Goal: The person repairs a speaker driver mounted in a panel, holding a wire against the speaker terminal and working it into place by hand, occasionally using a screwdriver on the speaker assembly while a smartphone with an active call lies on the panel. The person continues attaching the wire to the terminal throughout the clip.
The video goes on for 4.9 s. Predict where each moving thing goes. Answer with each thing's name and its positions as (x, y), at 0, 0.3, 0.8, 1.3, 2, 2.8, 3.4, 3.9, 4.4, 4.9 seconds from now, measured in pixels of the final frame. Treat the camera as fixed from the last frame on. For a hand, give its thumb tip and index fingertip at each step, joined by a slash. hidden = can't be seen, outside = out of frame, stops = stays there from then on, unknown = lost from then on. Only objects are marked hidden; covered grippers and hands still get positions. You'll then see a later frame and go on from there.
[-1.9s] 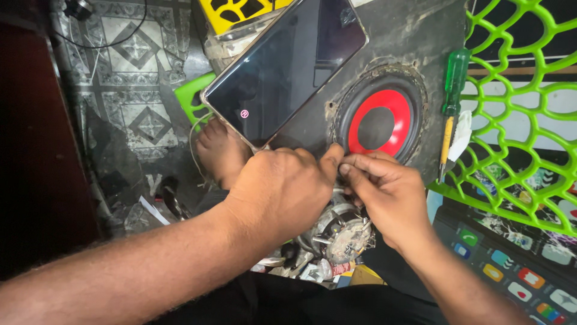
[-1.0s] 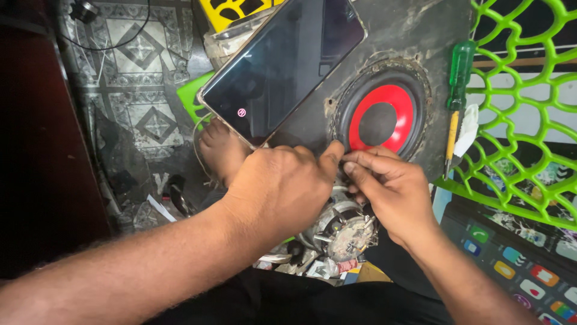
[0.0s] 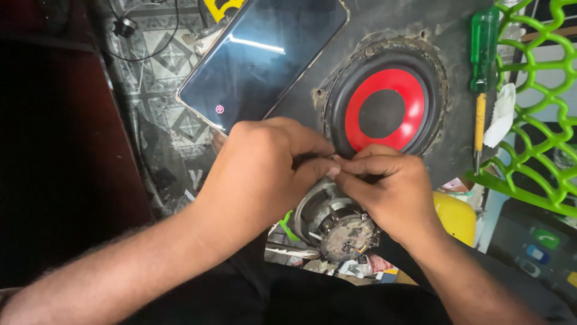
left hand: (326, 168)/(326, 151) (321, 161)/(335, 145) (326, 142)/(331, 135) (327, 147)/(330, 143) (318, 174)/(324, 158) (314, 169)/(320, 136) (316, 168)/(318, 132) (323, 168)/(317, 133) (317, 167)/(316, 134) (322, 169)/(318, 136)
right hand: (337, 176)/(337, 168) (336, 177)/(338, 165) (340, 171)/(340, 158) (363, 161)/(358, 145) (346, 162)/(356, 160) (346, 163)/(358, 157) (362, 184)/(369, 166) (357, 164)/(355, 173) (348, 182)/(357, 170) (351, 161)/(351, 177)

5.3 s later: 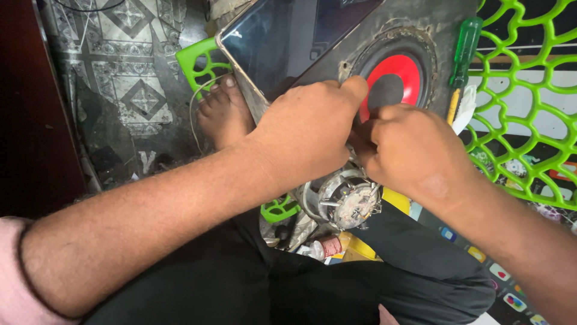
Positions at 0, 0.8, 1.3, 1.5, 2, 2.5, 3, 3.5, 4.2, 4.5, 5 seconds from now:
short thin metal wire piece: hidden (395, 138) (428, 126) (438, 123) stops
short thin metal wire piece: hidden hidden hidden hidden (366, 151) (366, 139) (352, 129) (354, 126) hidden hidden hidden
left hand: (332, 138)/(346, 106) (325, 136)/(345, 102) (340, 126)/(351, 114) (355, 145)/(351, 134) (371, 153)/(366, 158) (331, 142)/(334, 126) (319, 142)/(329, 125) (325, 150)/(330, 125) (326, 142)/(335, 120) stops
right hand: (364, 155)/(376, 145) (410, 148)/(416, 144) (435, 128)/(446, 123) (410, 140)/(419, 125) (361, 163)/(367, 152) (373, 146)/(378, 133) (361, 137)/(365, 128) (359, 133)/(366, 125) (360, 131)/(367, 122) stops

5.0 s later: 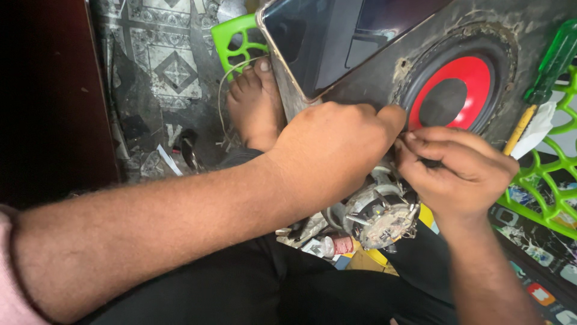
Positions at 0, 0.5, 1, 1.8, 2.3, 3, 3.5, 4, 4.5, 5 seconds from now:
small pointed scalpel blade: hidden hidden hidden hidden hidden hidden (481, 156) (407, 143) (399, 137) hidden
left hand: (364, 150)/(376, 129) (363, 151)/(375, 129) (364, 150)/(379, 129) (374, 147)/(393, 128) (369, 172)/(371, 163) (382, 135)/(388, 156) (383, 183)/(354, 180) (365, 157)/(399, 119) (359, 148)/(391, 110) (361, 148)/(390, 110)
right hand: (405, 141)/(416, 137) (403, 140)/(416, 136) (404, 131)/(418, 126) (416, 144)/(430, 140) (531, 145)/(527, 145) (487, 153)/(498, 150) (480, 169)/(519, 137) (414, 148)/(422, 136) (414, 149)/(418, 132) (406, 149)/(412, 131)

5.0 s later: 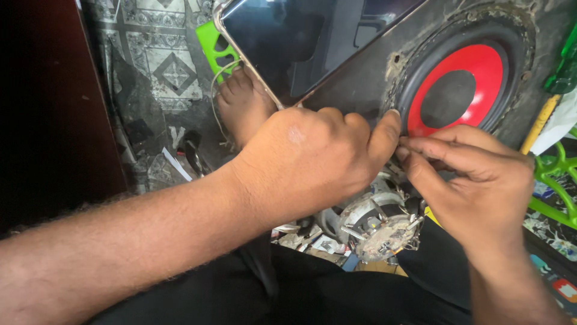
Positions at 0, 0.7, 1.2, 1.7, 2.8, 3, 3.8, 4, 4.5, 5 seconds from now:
left hand: (355, 154)/(386, 110) (362, 154)/(387, 110) (359, 154)/(385, 109) (365, 153)/(382, 112) (360, 154)/(372, 118) (366, 149)/(366, 127) (358, 155)/(376, 115) (358, 155)/(374, 117) (357, 155)/(375, 115) (365, 153)/(365, 129)
right hand: (407, 152)/(413, 132) (407, 152)/(402, 133) (411, 157)/(405, 138) (403, 154)/(402, 135) (408, 158)/(400, 151) (414, 161)/(405, 155) (399, 155)/(399, 135) (402, 158)/(404, 137) (406, 167)/(409, 150) (414, 157)/(421, 143)

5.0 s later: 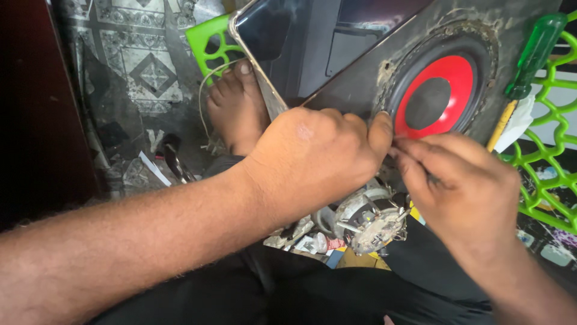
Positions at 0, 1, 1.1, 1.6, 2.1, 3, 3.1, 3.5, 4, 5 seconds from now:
left hand: (360, 151)/(360, 130) (361, 150)/(367, 123) (358, 153)/(372, 117) (358, 150)/(365, 126) (358, 153)/(372, 119) (357, 152)/(368, 121) (357, 152)/(378, 113) (369, 159)/(372, 118) (359, 154)/(375, 115) (342, 179)/(370, 117)
right hand: (403, 155)/(410, 142) (404, 157)/(406, 146) (395, 152)/(398, 143) (421, 120)/(402, 147) (423, 160)/(421, 146) (399, 154)/(418, 159) (403, 155)/(421, 159) (390, 152)/(387, 175) (394, 159)/(405, 150) (441, 127)/(455, 120)

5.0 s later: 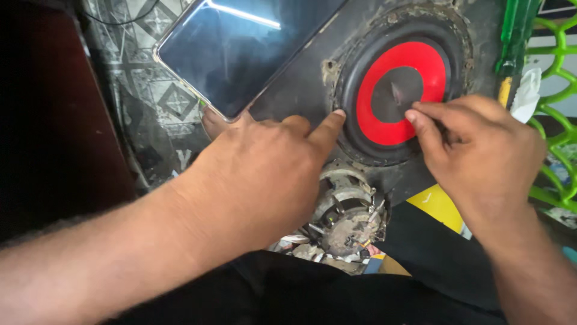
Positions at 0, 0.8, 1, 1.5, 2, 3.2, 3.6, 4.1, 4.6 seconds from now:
left hand: (303, 181)/(326, 114) (362, 168)/(413, 102) (338, 156)/(374, 118) (320, 170)/(315, 157) (324, 149)/(325, 135) (330, 148)/(329, 134) (330, 145)/(328, 128) (323, 146)/(326, 131) (327, 146)/(332, 129)
right hand: (414, 115)/(426, 106) (380, 163)/(378, 142) (407, 147)/(406, 132) (376, 146)/(373, 132) (364, 144)/(363, 130) (375, 140)/(374, 129) (370, 140)/(368, 127) (368, 135)/(375, 131) (362, 149)/(363, 134)

